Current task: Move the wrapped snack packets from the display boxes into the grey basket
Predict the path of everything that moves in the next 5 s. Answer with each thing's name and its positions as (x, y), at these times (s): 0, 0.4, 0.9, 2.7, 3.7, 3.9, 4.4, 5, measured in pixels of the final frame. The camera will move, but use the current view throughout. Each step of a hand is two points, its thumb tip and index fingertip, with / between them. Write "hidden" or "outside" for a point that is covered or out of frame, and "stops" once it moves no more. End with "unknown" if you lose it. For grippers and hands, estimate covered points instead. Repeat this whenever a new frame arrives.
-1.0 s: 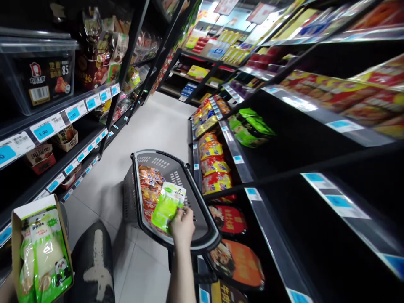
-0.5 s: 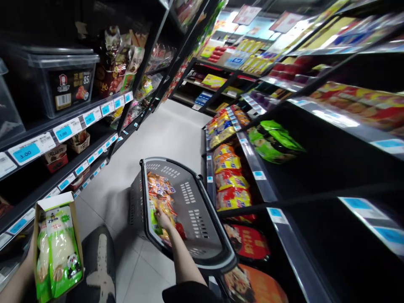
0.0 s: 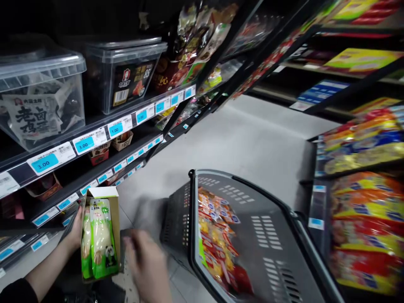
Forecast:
green snack packet: (103, 242) (99, 233) (112, 251) (166, 233) (202, 253) hidden hidden hidden
green snack packet: hidden hidden hidden (93, 243) (98, 242) (98, 242) (94, 234) (124, 254)
right hand: (135, 235)/(133, 232) (110, 247)/(106, 225) (126, 246)/(118, 234) (178, 244)/(176, 234) (207, 224)/(209, 224) (159, 230)/(159, 226) (94, 245)/(99, 229) (132, 264)/(132, 252)

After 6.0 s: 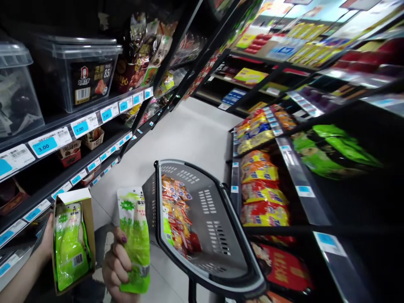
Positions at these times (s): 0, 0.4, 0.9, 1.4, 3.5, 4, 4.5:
green snack packet: (134, 240) (136, 237) (175, 217) (166, 231) hidden hidden hidden
green snack packet: (71, 247) (70, 248) (70, 245) (72, 247) (153, 244) (187, 215) hidden
right hand: (133, 244)/(122, 242) (132, 237)/(121, 232) (176, 214)/(180, 214) (166, 215)/(170, 216) (142, 238)/(139, 262) (187, 210)/(186, 216) unknown

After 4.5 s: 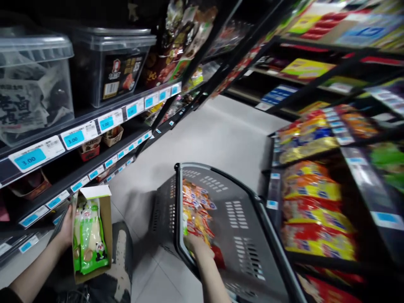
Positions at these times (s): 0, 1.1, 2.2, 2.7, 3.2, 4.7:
green snack packet: (91, 238) (91, 232) hidden hidden (161, 247) (186, 238)
left hand: (76, 207)/(88, 206) (76, 206)/(93, 209) (76, 205)/(84, 214) (76, 206)/(86, 215) (78, 208)/(81, 218) (74, 205)/(83, 211)

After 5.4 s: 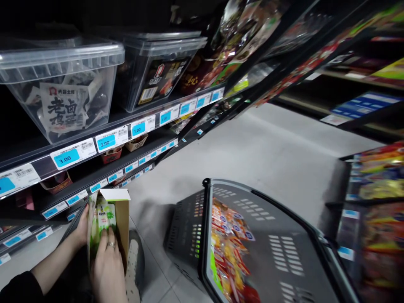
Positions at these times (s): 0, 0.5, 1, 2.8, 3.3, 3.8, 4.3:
green snack packet: (105, 233) (129, 252) (141, 245) (220, 275) hidden hidden hidden
green snack packet: hidden (100, 238) (103, 237) (102, 237) (102, 229) (103, 229) (119, 246)
right hand: (106, 255)/(104, 229) (139, 259)/(131, 248) (148, 252)/(146, 241) (228, 246)/(232, 250) (94, 246)/(93, 235) (99, 243)/(95, 232) (125, 242)/(127, 251)

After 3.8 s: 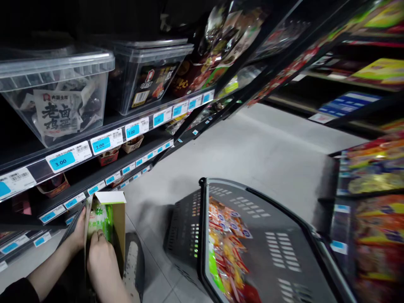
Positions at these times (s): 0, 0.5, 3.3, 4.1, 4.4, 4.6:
green snack packet: (101, 231) (116, 247) hidden hidden hidden hidden
green snack packet: hidden (96, 242) (100, 240) (99, 231) (101, 229) (101, 228)
right hand: (97, 246)/(93, 235) (122, 243)/(124, 252) unknown

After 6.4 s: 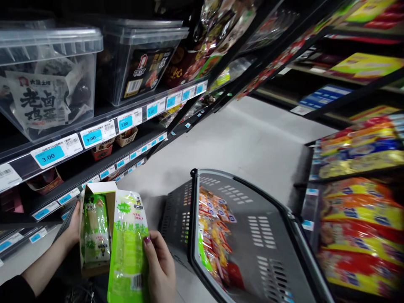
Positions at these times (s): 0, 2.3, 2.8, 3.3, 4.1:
green snack packet: (129, 247) hidden (207, 247) stops
green snack packet: (97, 233) (97, 233) (98, 233) (97, 223) (112, 250)

